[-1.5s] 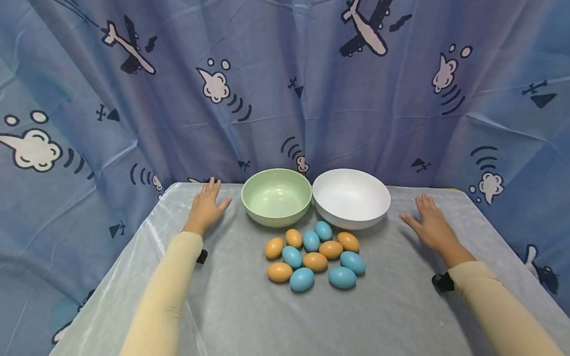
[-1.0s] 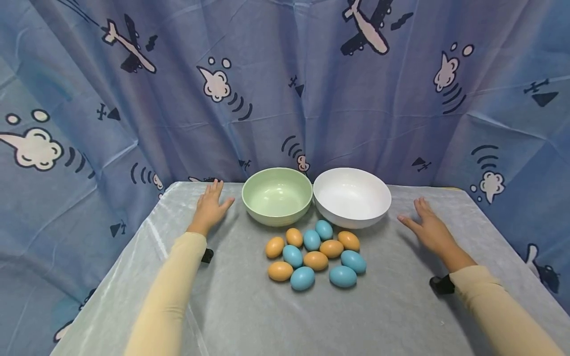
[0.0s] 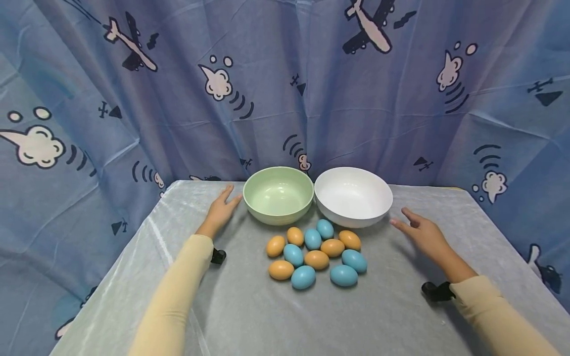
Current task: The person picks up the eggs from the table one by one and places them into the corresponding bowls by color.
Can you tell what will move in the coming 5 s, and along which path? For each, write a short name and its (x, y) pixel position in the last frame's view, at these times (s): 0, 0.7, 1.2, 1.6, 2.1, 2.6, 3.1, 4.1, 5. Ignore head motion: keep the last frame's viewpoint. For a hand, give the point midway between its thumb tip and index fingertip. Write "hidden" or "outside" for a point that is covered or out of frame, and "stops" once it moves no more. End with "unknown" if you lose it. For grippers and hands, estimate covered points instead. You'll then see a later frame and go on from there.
right hand: (406, 212) (395, 221) (388, 226) (383, 229) (377, 231) (371, 233) (364, 234) (358, 236) (360, 236)

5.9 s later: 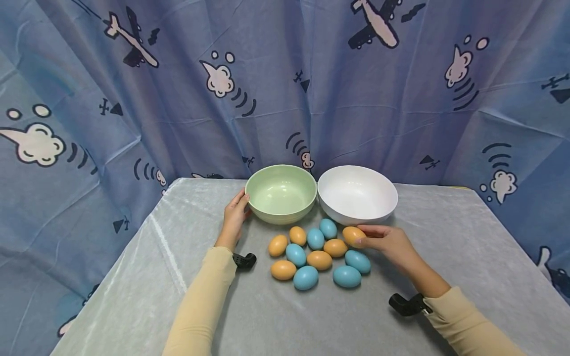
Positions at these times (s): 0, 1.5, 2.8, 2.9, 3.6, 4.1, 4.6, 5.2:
orange egg: (354, 236) (321, 213) (288, 185) (287, 185) (277, 189) (275, 193) (272, 197) (272, 203)
right hand: (363, 232) (332, 209) (299, 183) (298, 183) (287, 185) (283, 190) (280, 194) (280, 201)

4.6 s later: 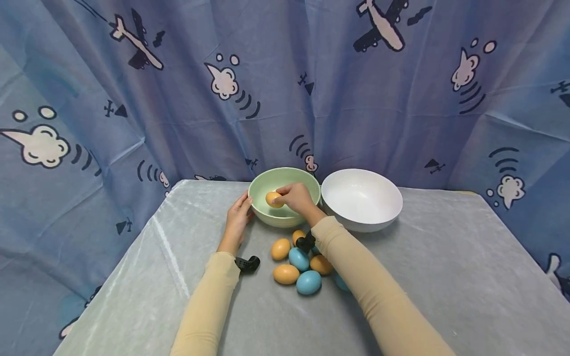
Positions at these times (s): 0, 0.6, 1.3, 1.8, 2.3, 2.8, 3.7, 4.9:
orange egg: (275, 200) (276, 206) (277, 210) (274, 211) (283, 209) stops
right hand: (283, 197) (283, 204) (283, 209) (282, 209) (288, 195) (305, 198) (344, 230) (358, 267)

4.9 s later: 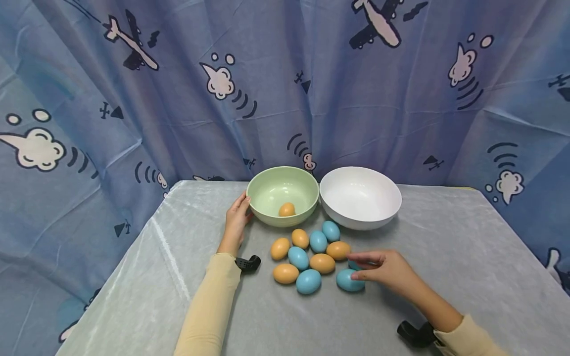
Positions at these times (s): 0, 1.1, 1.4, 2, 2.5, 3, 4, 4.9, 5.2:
blue egg: (350, 280) (350, 281) (350, 280) (349, 271) (349, 261) (349, 240) (355, 204) (354, 190) (355, 190)
right hand: (357, 265) (355, 280) (355, 279) (355, 270) (356, 257) (357, 235) (364, 198) (363, 186) (364, 185)

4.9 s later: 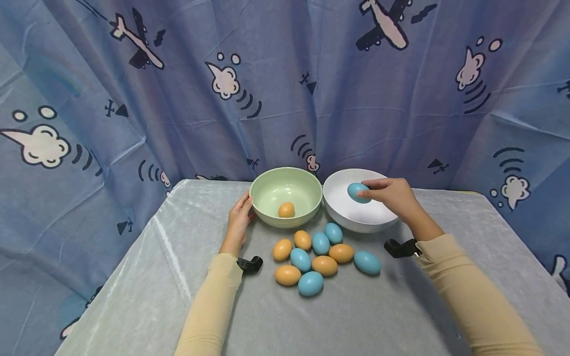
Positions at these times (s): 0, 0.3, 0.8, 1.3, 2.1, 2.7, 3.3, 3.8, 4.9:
blue egg: (359, 193) (359, 192) (356, 194) (353, 197) (352, 206) (352, 209) stops
right hand: (367, 188) (368, 188) (364, 189) (361, 193) (359, 202) (358, 204) (362, 194) (366, 203) (372, 226)

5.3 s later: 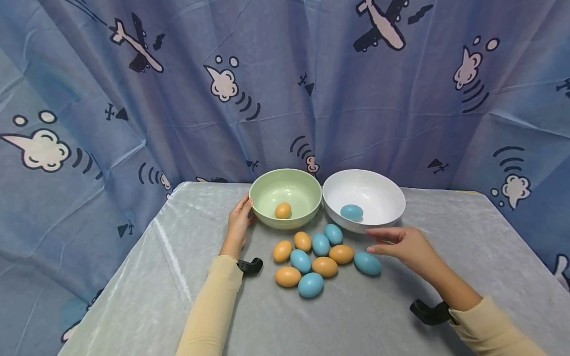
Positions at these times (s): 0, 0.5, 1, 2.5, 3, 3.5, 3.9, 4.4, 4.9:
blue egg: (367, 263) (367, 263) (367, 263) (367, 260) (365, 251) (364, 239) (367, 228) (364, 217) (361, 205)
right hand: (374, 238) (380, 253) (379, 258) (377, 257) (376, 248) (375, 235) (377, 223) (375, 212) (372, 202)

